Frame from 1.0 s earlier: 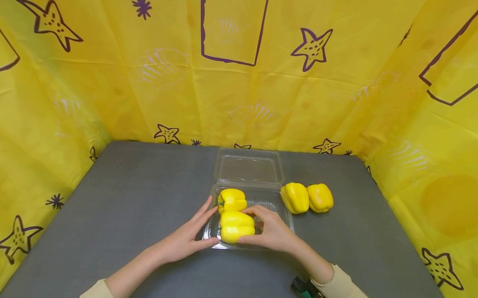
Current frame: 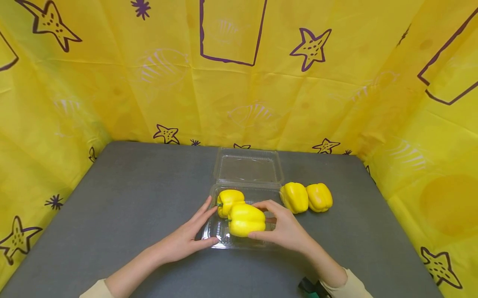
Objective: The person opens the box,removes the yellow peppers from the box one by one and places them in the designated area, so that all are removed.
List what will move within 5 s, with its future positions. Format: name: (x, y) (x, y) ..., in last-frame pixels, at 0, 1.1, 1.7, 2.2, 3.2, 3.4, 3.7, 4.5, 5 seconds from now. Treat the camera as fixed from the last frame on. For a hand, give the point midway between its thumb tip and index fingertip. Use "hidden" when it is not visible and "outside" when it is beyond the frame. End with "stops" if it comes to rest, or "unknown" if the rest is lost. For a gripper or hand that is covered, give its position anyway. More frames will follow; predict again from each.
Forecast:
yellow bell pepper: (246, 220) (265, 203) (276, 193) (284, 190) (304, 188) (308, 188) (314, 187) (328, 187) (337, 188)
right hand: (247, 223) (270, 206) (282, 198) (291, 194) (310, 192) (314, 192) (321, 191) (334, 191) (343, 192)

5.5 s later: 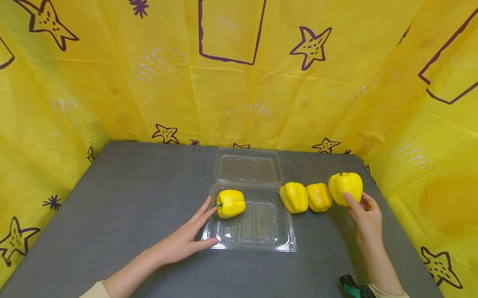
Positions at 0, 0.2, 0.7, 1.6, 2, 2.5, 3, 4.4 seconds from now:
yellow bell pepper: (346, 189) (348, 190) (349, 193) (344, 197) stops
right hand: (351, 194) (353, 195) (354, 196) (350, 202) (347, 202) (346, 202) (347, 203) (358, 189)

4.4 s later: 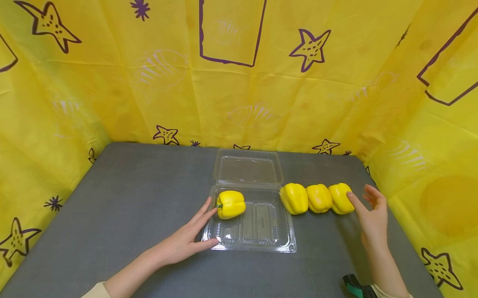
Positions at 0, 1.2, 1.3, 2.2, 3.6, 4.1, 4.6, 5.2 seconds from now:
right hand: (358, 190) (318, 188) (316, 188) (283, 194) (246, 204) (241, 206) (236, 205) (233, 206)

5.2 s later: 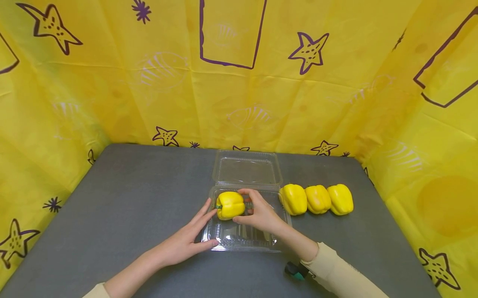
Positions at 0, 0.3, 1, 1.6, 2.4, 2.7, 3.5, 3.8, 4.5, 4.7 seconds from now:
yellow bell pepper: (231, 205) (231, 205) (230, 207) (230, 207) (230, 207) (231, 207) (240, 208) (245, 208) (255, 210) (257, 210)
right hand: (233, 206) (232, 207) (232, 209) (230, 209) (230, 211) (230, 212) (240, 213) (245, 213) (256, 214) (259, 214)

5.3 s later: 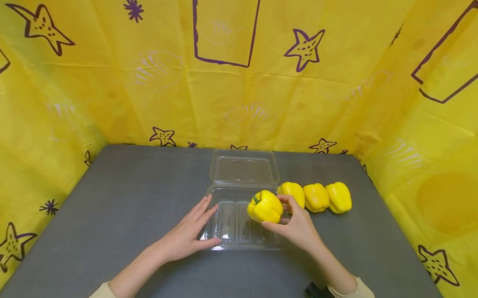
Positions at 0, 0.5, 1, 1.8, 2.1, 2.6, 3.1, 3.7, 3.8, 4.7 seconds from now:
yellow bell pepper: (265, 208) (279, 200) (293, 195) (318, 190) (324, 190) (338, 189) (351, 188) (365, 189) (366, 190) (367, 195)
right hand: (268, 212) (282, 205) (297, 200) (322, 195) (329, 194) (342, 193) (355, 193) (368, 195) (370, 196) (373, 201)

